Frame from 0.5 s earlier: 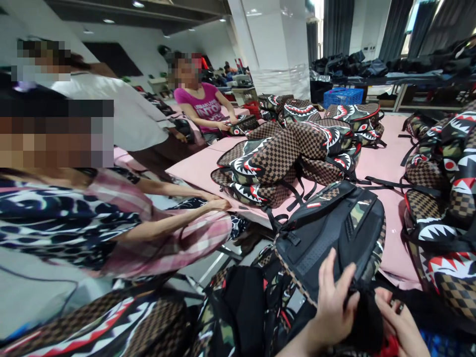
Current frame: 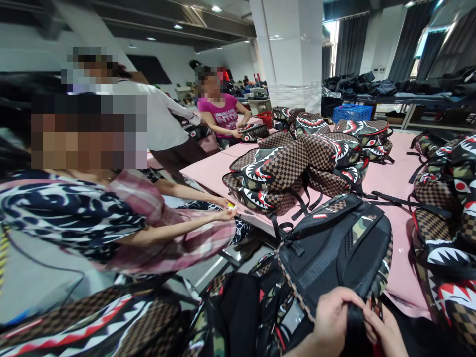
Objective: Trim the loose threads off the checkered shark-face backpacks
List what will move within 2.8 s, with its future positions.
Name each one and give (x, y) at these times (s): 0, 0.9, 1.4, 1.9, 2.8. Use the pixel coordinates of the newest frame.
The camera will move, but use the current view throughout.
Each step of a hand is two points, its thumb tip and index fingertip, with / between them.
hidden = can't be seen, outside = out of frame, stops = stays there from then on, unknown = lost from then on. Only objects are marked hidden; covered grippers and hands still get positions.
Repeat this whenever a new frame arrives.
checkered backpack with black padded back and straps: (337, 255) (342, 241) (344, 244) stops
small thread snips: (374, 308) (377, 294) (372, 284) (369, 282) (373, 274)
left hand: (354, 301)/(363, 309) (346, 279)/(340, 265) (352, 283)/(348, 272) (355, 283)/(349, 273) (354, 289)/(348, 279)
right hand: (364, 308)/(366, 318) (375, 297)/(370, 284) (373, 288)/(368, 284) (375, 288)/(369, 285) (367, 276)/(368, 277)

